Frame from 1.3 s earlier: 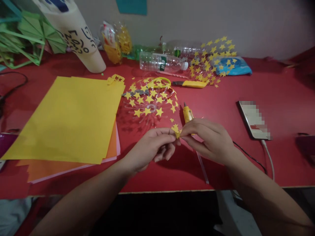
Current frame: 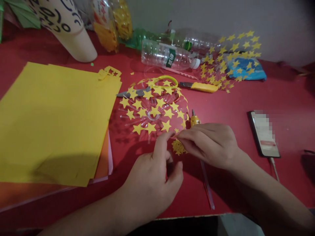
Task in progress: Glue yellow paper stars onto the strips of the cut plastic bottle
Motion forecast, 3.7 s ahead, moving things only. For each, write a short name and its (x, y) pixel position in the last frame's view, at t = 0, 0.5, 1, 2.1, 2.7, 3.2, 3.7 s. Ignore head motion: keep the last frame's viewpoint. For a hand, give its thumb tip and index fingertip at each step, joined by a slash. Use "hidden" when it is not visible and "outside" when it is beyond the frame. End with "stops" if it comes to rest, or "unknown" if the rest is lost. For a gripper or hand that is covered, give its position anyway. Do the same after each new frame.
yellow hot glue gun: (195, 122) (195, 122) (195, 122) (195, 122) (221, 113) (202, 121) (212, 115)
left hand: (175, 163)/(175, 135) (178, 162)/(173, 136) (179, 156)/(172, 142) (164, 148)/(161, 133) (183, 175)/(160, 180) (215, 186)/(209, 189) (205, 174)/(198, 177)
right hand: (185, 136)/(180, 142) (180, 135)/(176, 137) (178, 145)/(173, 140) (218, 142)/(210, 129) (227, 134)/(232, 125) (214, 152)/(216, 138) (215, 146)/(220, 132)

